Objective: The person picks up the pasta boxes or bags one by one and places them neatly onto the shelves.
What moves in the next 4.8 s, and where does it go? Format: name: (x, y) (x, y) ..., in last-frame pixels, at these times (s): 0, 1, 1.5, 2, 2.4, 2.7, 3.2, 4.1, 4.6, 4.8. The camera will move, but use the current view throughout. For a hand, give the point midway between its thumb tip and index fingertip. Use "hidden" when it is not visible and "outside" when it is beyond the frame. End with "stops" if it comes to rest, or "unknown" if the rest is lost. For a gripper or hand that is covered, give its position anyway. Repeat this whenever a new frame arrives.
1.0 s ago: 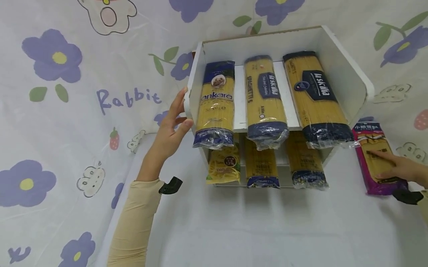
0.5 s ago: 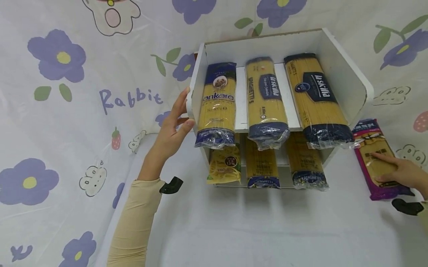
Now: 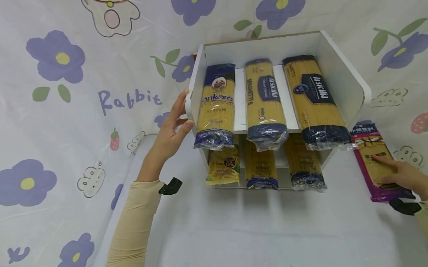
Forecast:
pink and purple spaghetti bag: hidden (397, 122) (395, 104) (389, 73) (278, 140) (258, 168) (248, 190) (248, 210) (258, 208) (265, 210)

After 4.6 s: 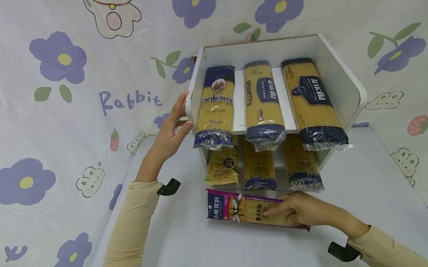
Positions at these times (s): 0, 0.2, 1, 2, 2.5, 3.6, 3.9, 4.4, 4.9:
pink and purple spaghetti bag: (257, 209) (263, 211) (276, 199) (290, 194) stops
right hand: (274, 210) (277, 210) (281, 198) (289, 190) (289, 191) (290, 208) (292, 210) (292, 207) (291, 202)

